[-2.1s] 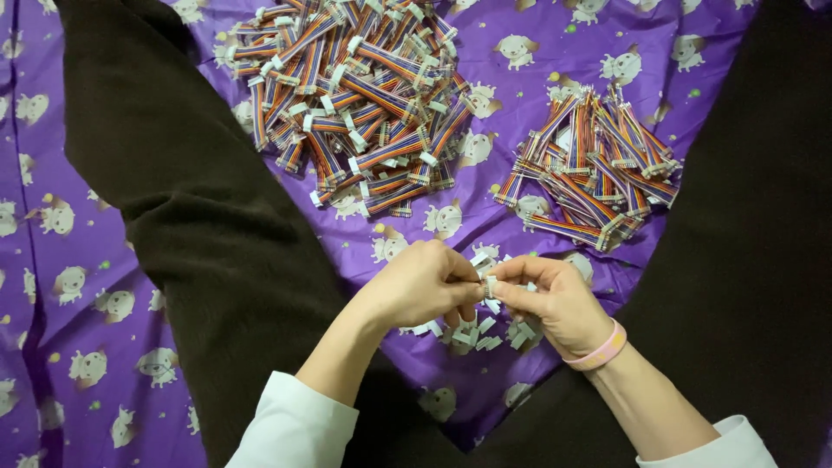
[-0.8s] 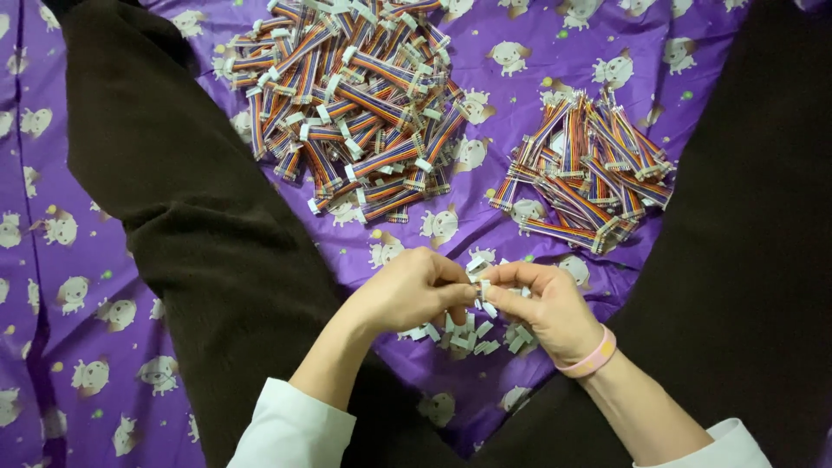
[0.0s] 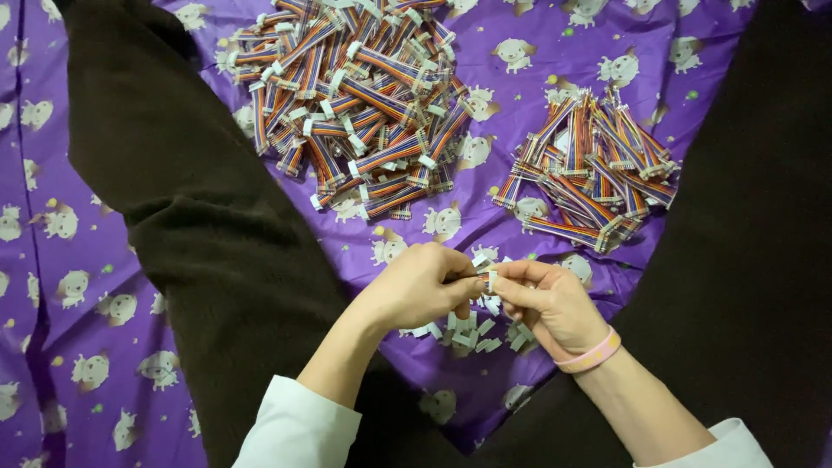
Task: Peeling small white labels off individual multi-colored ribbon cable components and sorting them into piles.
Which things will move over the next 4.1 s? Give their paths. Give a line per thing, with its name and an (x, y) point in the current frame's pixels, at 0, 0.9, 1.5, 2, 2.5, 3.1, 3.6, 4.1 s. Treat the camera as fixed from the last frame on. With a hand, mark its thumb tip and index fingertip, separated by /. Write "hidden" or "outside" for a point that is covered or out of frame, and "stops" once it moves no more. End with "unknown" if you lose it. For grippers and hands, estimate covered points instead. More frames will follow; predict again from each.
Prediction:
multi-colored ribbon cable: (473, 279) (385, 91) stops
multi-colored ribbon cable: (563, 230) (562, 232) (498, 235) (486, 233) (475, 307) (485, 260) (477, 276) (484, 288)
small white plastic connector: hidden hidden hidden hidden hidden (528, 261) (504, 264) (501, 273)
small white plastic connector: (491, 282) (348, 99) stops
left hand: (473, 289)/(471, 304) (464, 226)/(469, 205) (498, 246)/(502, 250) (504, 246)/(513, 250) (507, 266)/(520, 266) (496, 253)/(500, 252) (486, 269)/(496, 266) (490, 290)/(503, 286)
right hand: (494, 283)/(490, 272) (580, 251)/(586, 242) (508, 285)/(502, 288) (503, 284)/(491, 286) (520, 232)/(504, 262) (532, 236)/(501, 225) (515, 270)/(501, 245) (511, 259)/(496, 257)

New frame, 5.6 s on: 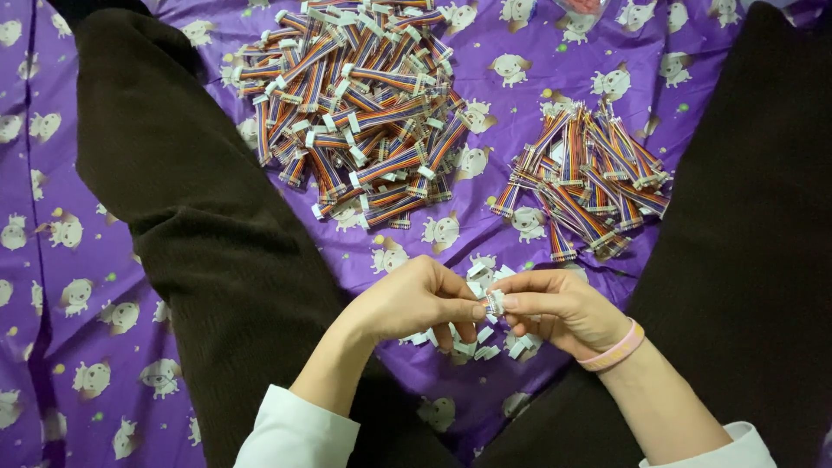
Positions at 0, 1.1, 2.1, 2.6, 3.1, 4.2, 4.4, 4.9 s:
multi-colored ribbon cable: (478, 309) (478, 308) (480, 296) (476, 297) (476, 293) (375, 104) stops
small white plastic connector: (497, 303) (496, 306) (495, 296) (491, 299) (492, 296) (334, 104) stops
left hand: (479, 316)/(483, 321) (476, 311)/(478, 325) (474, 303)/(476, 316) (473, 304)/(471, 320) (470, 299)/(462, 310) (497, 270)/(497, 275) (495, 258)/(497, 266) (500, 273)/(508, 266)
right hand: (510, 304)/(497, 292) (503, 309)/(495, 296) (491, 300)/(490, 288) (485, 303)/(484, 289) (492, 298)/(489, 287) (489, 287)/(500, 295) (481, 292)/(489, 319) (497, 296)/(504, 308)

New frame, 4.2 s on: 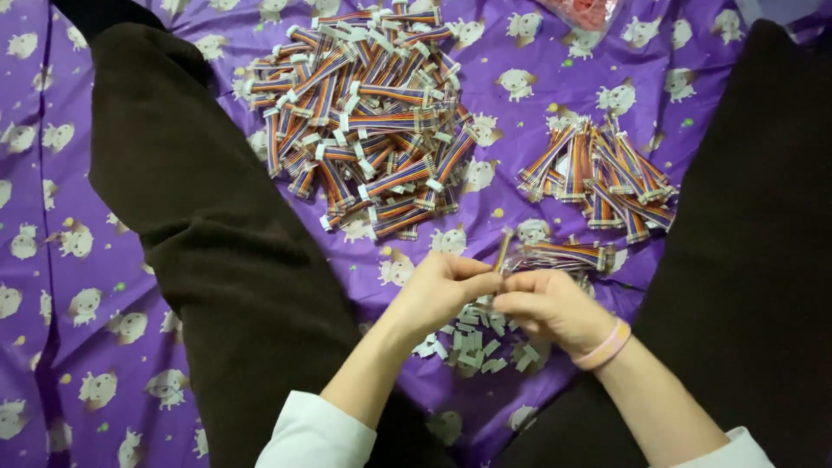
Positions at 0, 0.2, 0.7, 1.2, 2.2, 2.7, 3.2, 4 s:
multi-colored ribbon cable: (502, 260) (501, 264) (498, 260) (478, 278) (488, 314) (486, 327) (475, 326) (477, 323)
small white plastic connector: hidden hidden hidden hidden (501, 294) (502, 318) stops
left hand: (504, 283)/(503, 288) (501, 271)/(502, 279) (507, 287)/(514, 279) (478, 254)/(492, 250) (493, 312)/(503, 312) (493, 330)/(500, 334) (481, 327)/(483, 333) (482, 326)/(485, 331)
right hand: (495, 300)/(506, 308) (487, 304)/(495, 332) (503, 308)/(510, 321) (490, 323)/(484, 330) (508, 295)/(490, 269) (508, 314)/(496, 300) stops

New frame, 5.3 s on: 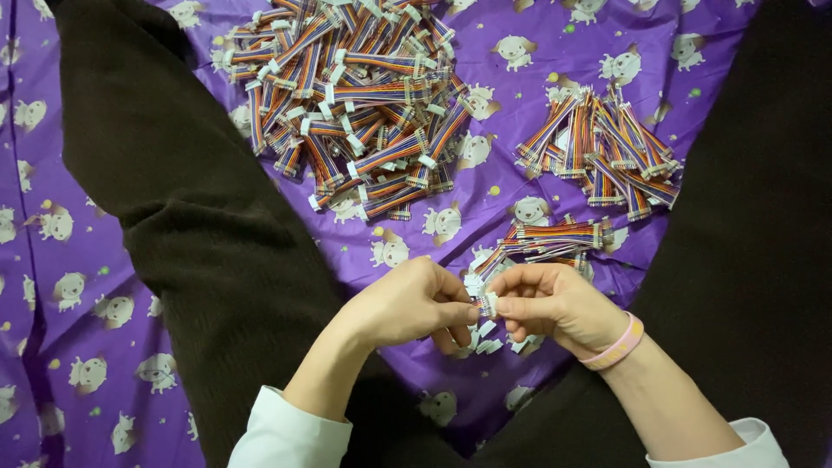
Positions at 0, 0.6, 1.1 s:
multi-colored ribbon cable: (473, 308) (474, 301) (473, 289)
left hand: (471, 318)/(472, 329) (468, 310)/(470, 323) (465, 301)/(469, 312)
right hand: (500, 307)/(493, 294) (494, 303)/(488, 287) (490, 291)/(488, 280)

